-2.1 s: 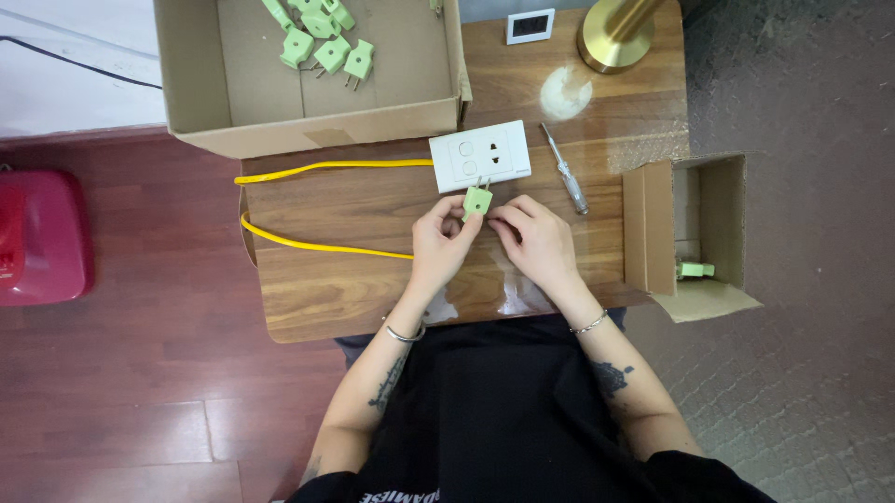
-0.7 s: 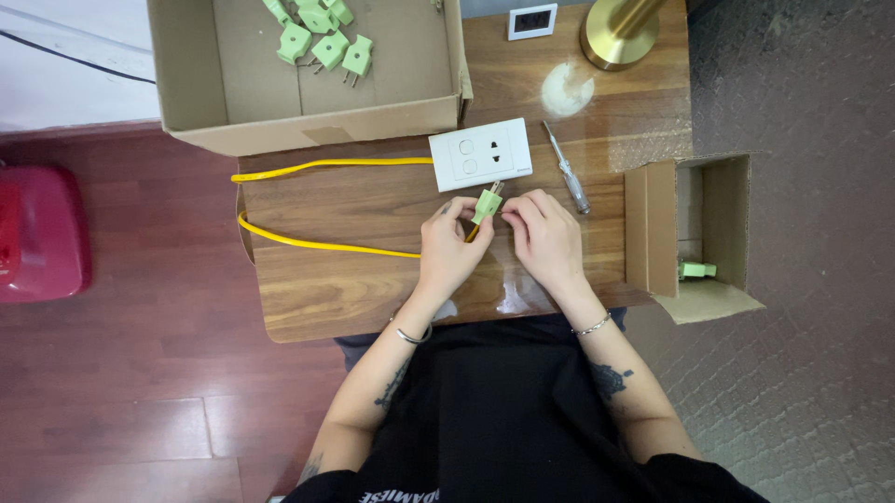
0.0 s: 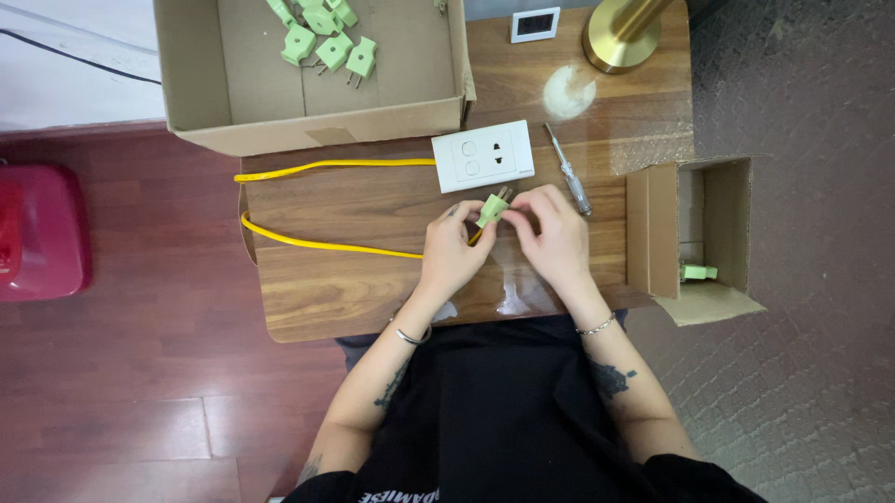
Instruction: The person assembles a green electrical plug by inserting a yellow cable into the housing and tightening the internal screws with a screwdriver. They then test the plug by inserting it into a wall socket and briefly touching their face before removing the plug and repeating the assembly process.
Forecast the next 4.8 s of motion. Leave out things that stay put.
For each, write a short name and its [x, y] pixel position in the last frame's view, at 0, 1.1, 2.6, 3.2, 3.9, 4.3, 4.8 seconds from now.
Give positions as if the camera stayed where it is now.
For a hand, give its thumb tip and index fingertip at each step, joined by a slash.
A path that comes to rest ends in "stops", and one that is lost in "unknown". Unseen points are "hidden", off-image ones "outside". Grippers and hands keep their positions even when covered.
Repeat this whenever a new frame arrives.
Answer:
clear-handled screwdriver: [568, 172] [544, 237] [536, 238] stops
right hand: [502, 211]/[513, 209] [554, 251]/[556, 244] [545, 245]/[547, 223] [542, 248]/[544, 218] [543, 244]/[538, 226] [522, 253]/[531, 229] [539, 245]/[536, 233]

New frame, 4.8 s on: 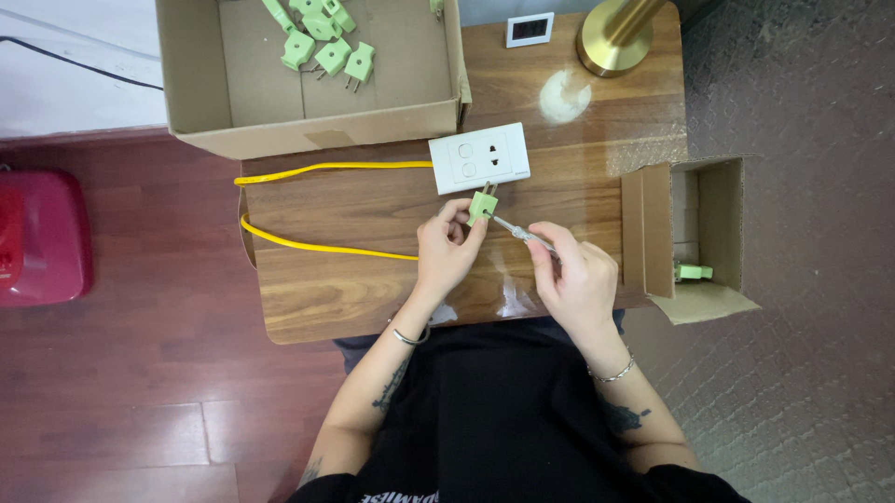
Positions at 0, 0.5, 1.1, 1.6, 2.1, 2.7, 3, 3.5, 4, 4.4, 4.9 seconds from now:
clear-handled screwdriver: [530, 239] [532, 237] [526, 229] [522, 219] [525, 224] [535, 231] [537, 230] [537, 228] [535, 226] [529, 214] [531, 211]
right hand: [535, 244]/[532, 232] [536, 249]/[538, 242] [535, 249]/[534, 232] [533, 237]/[545, 238] [534, 248]/[533, 241] [526, 244]/[540, 233] [540, 247]/[540, 241] [537, 246]/[538, 241] [533, 250]/[536, 243] [528, 239]/[538, 241] [523, 228]/[544, 237]

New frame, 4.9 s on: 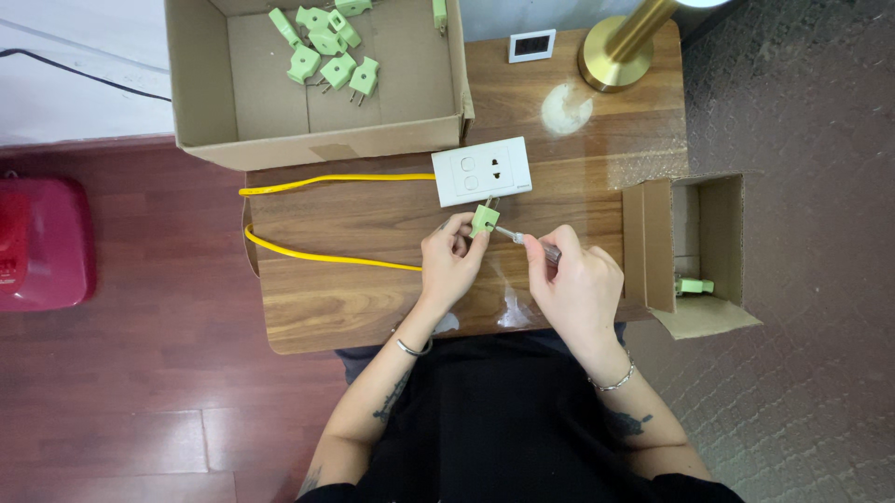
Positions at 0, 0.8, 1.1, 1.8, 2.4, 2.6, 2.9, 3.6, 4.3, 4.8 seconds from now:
green two-pin plug: [485, 218] [488, 222] [488, 222] [493, 224] [500, 210] [517, 176] [508, 160] [502, 167] stops
yellow cable: [331, 258] [331, 260] [332, 260] [334, 258] [352, 238] [360, 218] [357, 202] stops
clear-handled screwdriver: [531, 245] [580, 218] [571, 204] stops
left hand: [479, 236]/[479, 221] [482, 237]/[480, 224] [484, 238]/[481, 223] [492, 241]/[486, 214] [495, 243]/[490, 242] [480, 244]/[497, 240] [448, 214]/[467, 195] [480, 194]/[456, 157] [473, 190]/[467, 164] [472, 190]/[464, 165]
right hand: [524, 242]/[545, 252] [579, 218]/[594, 222] [571, 209]/[583, 212] [530, 230]/[527, 221] [510, 206]/[498, 199] [509, 182]/[511, 166] [495, 167]/[502, 151] [488, 176]/[499, 159] stops

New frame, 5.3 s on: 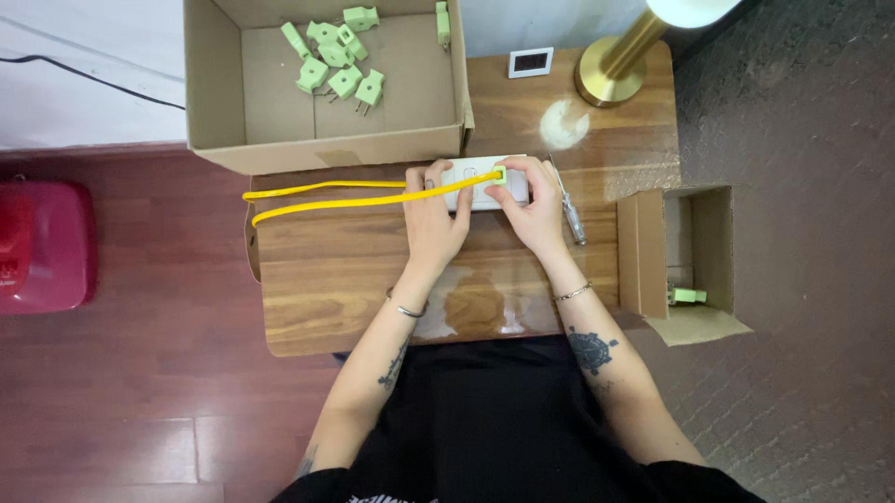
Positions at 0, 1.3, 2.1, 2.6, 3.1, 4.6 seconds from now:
left hand: [469, 189]/[450, 164] [480, 199]/[450, 163] [489, 211]/[458, 167] stops

